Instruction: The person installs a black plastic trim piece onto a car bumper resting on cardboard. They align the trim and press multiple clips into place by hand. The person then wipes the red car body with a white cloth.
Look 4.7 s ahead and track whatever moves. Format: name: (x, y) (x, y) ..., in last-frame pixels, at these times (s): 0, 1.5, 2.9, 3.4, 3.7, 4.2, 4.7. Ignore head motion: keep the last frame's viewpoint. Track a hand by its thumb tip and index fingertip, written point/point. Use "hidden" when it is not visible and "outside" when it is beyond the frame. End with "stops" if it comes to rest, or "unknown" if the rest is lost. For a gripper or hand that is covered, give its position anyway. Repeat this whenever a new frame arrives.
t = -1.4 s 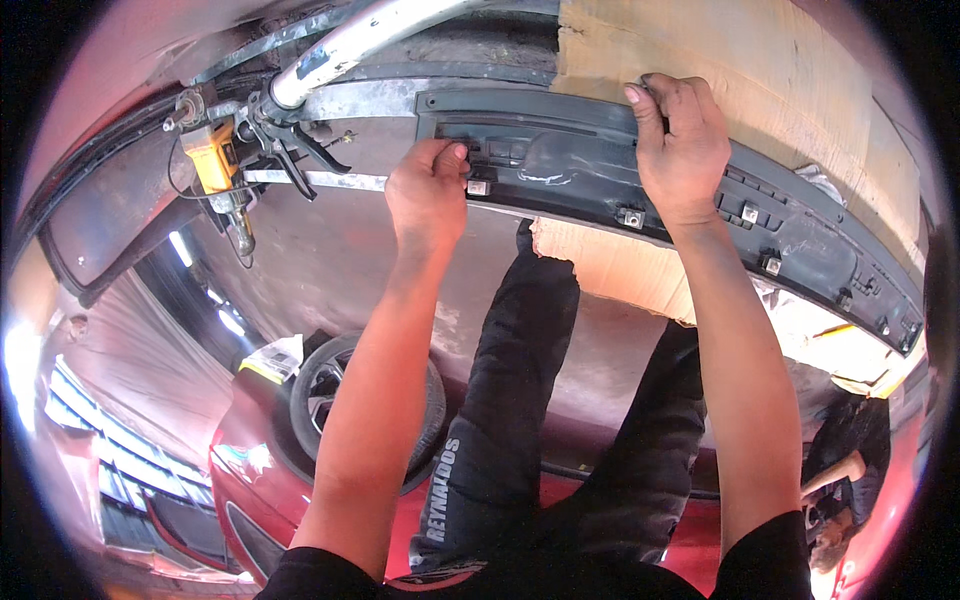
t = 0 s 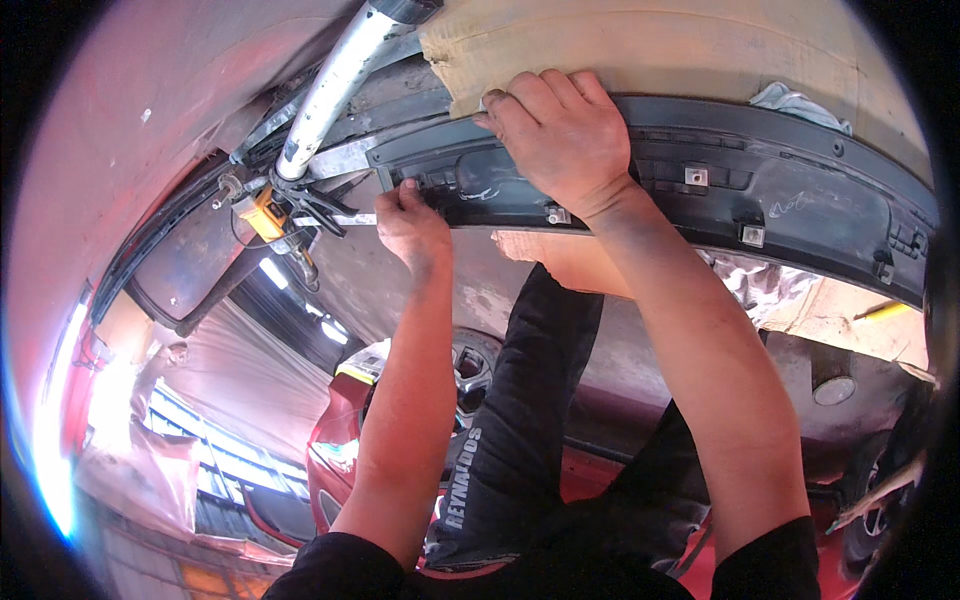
yellow utility knife: (882, 312) (882, 312) (882, 312) (882, 312) (882, 312) (891, 313) (921, 384)
small grey trim clip: hidden hidden hidden (755, 440) (815, 452) (865, 271) hidden
left hand: (407, 180)/(408, 193) (431, 182)/(414, 195) (545, 391)/(551, 376) (749, 455)/(762, 447) (809, 461)/(813, 455) (868, 278)/(855, 272) (874, 420)/(905, 378)
right hand: (493, 128)/(498, 105) (498, 131)/(501, 124) (558, 379)/(563, 370) (760, 441)/(761, 429) (829, 448)/(820, 437) (870, 340)/(872, 318) (921, 369)/(909, 359)

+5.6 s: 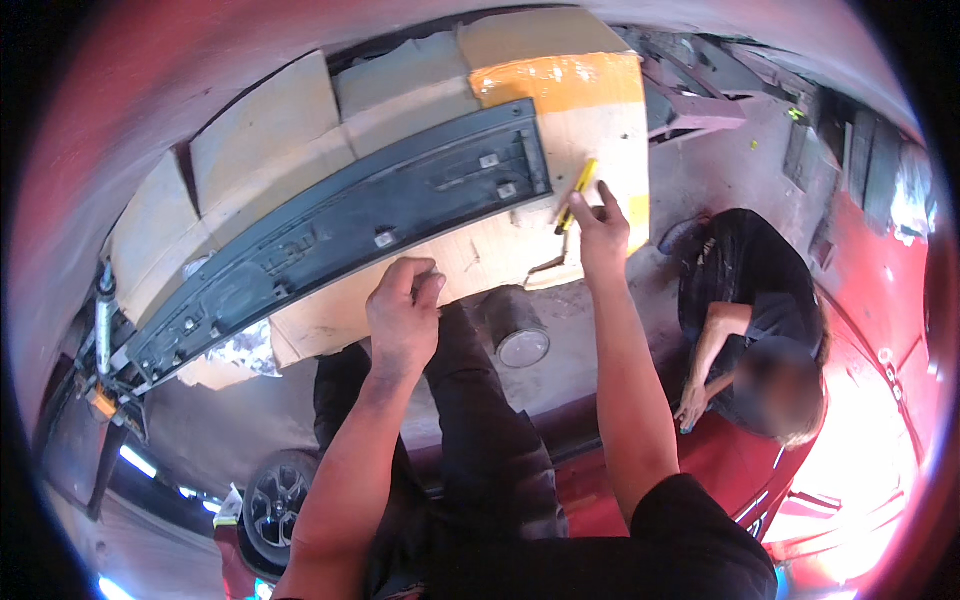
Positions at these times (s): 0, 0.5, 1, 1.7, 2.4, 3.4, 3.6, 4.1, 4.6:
small grey trim clip: hidden hidden (275, 264) (315, 264) (347, 274) (282, 255) (282, 251) (288, 247) (294, 248)
left hand: (437, 279)/(431, 263) (310, 284)/(306, 279) (299, 264)/(289, 258) (323, 266)/(329, 265) (359, 278)/(363, 269) (287, 266)/(288, 254) (286, 265)/(286, 254) (291, 262)/(290, 254) (294, 265)/(284, 265)
right hand: (572, 196)/(598, 186) (430, 223)/(440, 205) (441, 161)/(450, 146) (367, 269)/(363, 248) (381, 281)/(370, 262) (388, 253)/(384, 233) stops

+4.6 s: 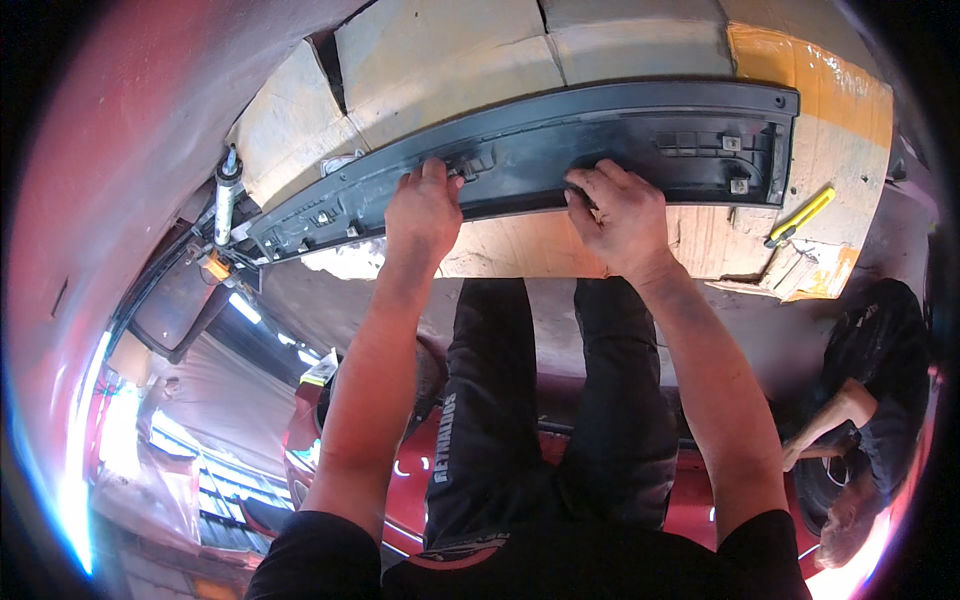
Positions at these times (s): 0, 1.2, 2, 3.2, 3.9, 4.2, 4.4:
small grey trim clip: hidden hidden hidden (495, 339) (561, 324) (603, 331) (608, 329)
left hand: (453, 182)/(440, 180) (477, 172)/(445, 188) (476, 175)/(452, 176) (489, 343)/(493, 334) (544, 330)/(551, 317) (592, 338)/(598, 320) (596, 344)/(599, 320)
right hand: (577, 195)/(575, 178) (573, 199)/(570, 184) (571, 192)/(575, 164) (502, 338)/(503, 330) (565, 343)/(564, 317) (607, 345)/(609, 318) (616, 342)/(610, 315)

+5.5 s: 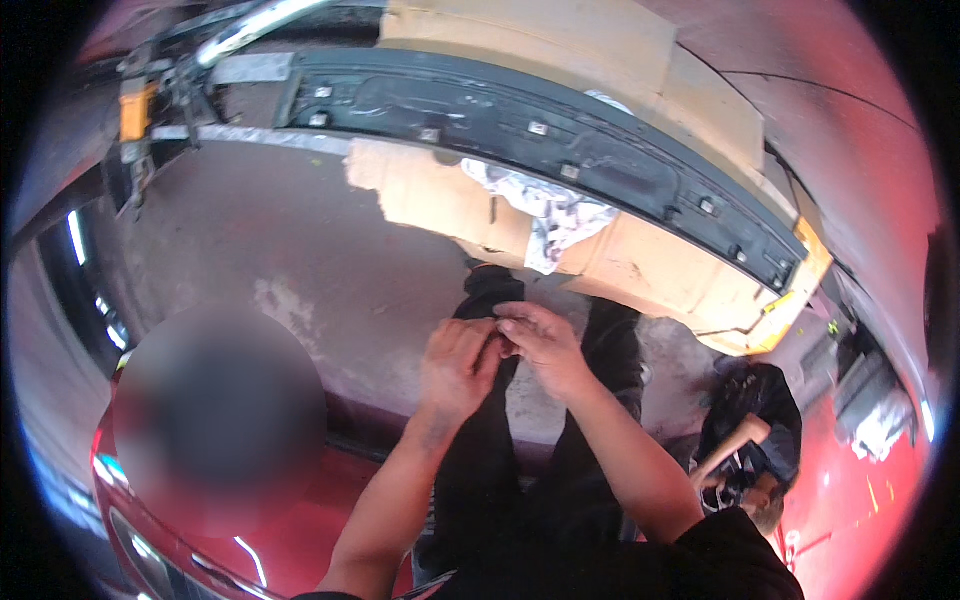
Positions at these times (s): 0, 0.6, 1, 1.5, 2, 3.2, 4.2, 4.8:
left hand: (492, 342)/(491, 321) (447, 239)/(440, 224) (410, 137)/(407, 124) (431, 143)/(435, 131) (353, 130)/(341, 123) (312, 105)/(269, 96) (282, 86)/(260, 105) (265, 92)/(274, 99)
right hand: (506, 322)/(497, 316) (602, 252)/(596, 267) (600, 251)/(594, 264) (603, 249)/(599, 263) (607, 250)/(603, 262) (596, 253)/(592, 265) (588, 260)/(583, 270) (601, 259)/(596, 269)

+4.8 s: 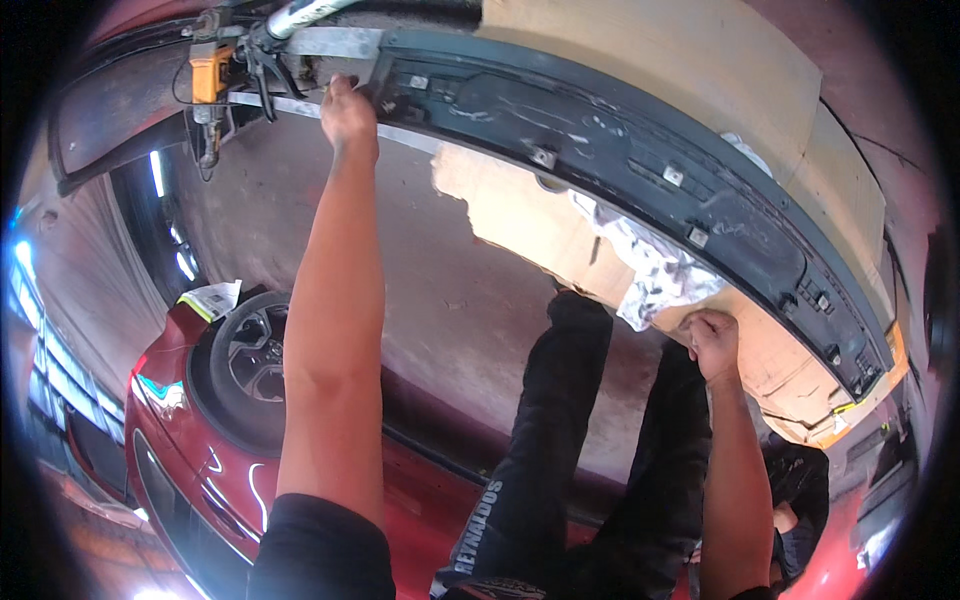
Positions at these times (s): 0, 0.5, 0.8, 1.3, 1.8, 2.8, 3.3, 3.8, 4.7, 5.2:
small grey trim clip: hidden hidden hidden hidden hidden (482, 287) (580, 302) (602, 312) (471, 233) (413, 175)
left hand: (338, 74)/(351, 80) (382, 110)/(364, 97) (362, 105)/(348, 96) (650, 409)/(666, 391) (536, 308)/(544, 286) (483, 293)/(483, 288) (611, 314)/(605, 308) (624, 321)/(615, 312) (462, 228)/(459, 229) (382, 164)/(394, 165)
right hand: (691, 318)/(683, 328) (688, 314)/(680, 325) (679, 317)/(669, 319) (671, 344)/(645, 338) (567, 306)/(560, 302) (514, 296)/(524, 280) (638, 242)/(660, 222) (650, 261)/(670, 227) (663, 192)/(682, 193) (687, 239)/(682, 209)

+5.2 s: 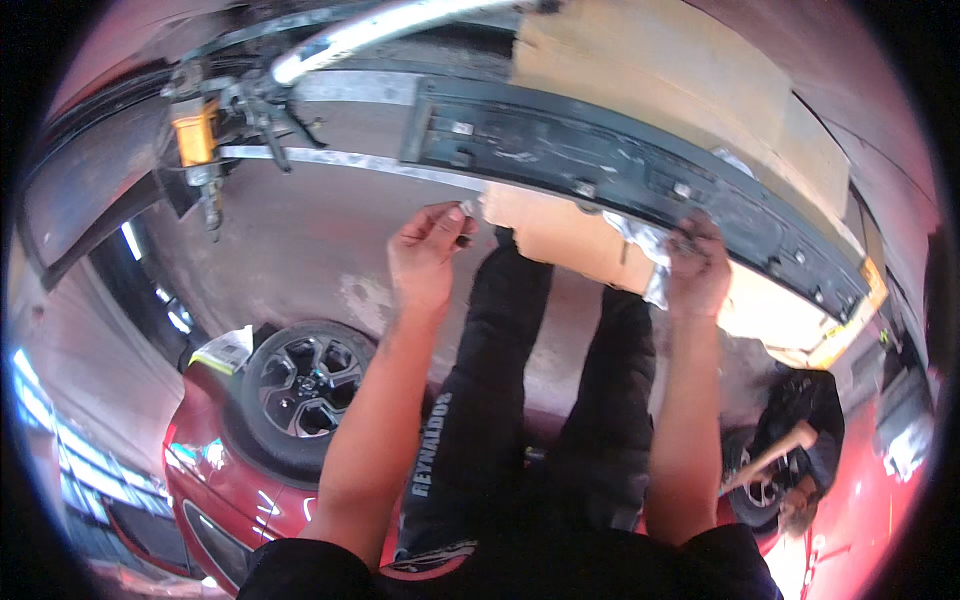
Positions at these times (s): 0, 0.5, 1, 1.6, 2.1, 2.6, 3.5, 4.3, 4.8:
small grey trim clip: hidden (640, 246) (654, 250) (561, 225) (514, 204) (503, 204) (445, 161) stops
small grey trim clip: (466, 208) (548, 255) (594, 277) (562, 250) (547, 250) (571, 260) hidden hidden hidden
left hand: (454, 210)/(460, 208) (544, 259)/(541, 250) (590, 286)/(588, 272) (533, 247)/(544, 209) (505, 212)/(500, 196) (493, 210)/(488, 199) (440, 163)/(435, 162) (434, 159)/(434, 152) (435, 157)/(431, 151)
right hand: (698, 236)/(690, 211) (644, 260)/(635, 222) (668, 260)/(644, 225) (583, 210)/(547, 206) (567, 241)/(522, 197) (589, 258)/(545, 190) (591, 177)/(593, 169) stops

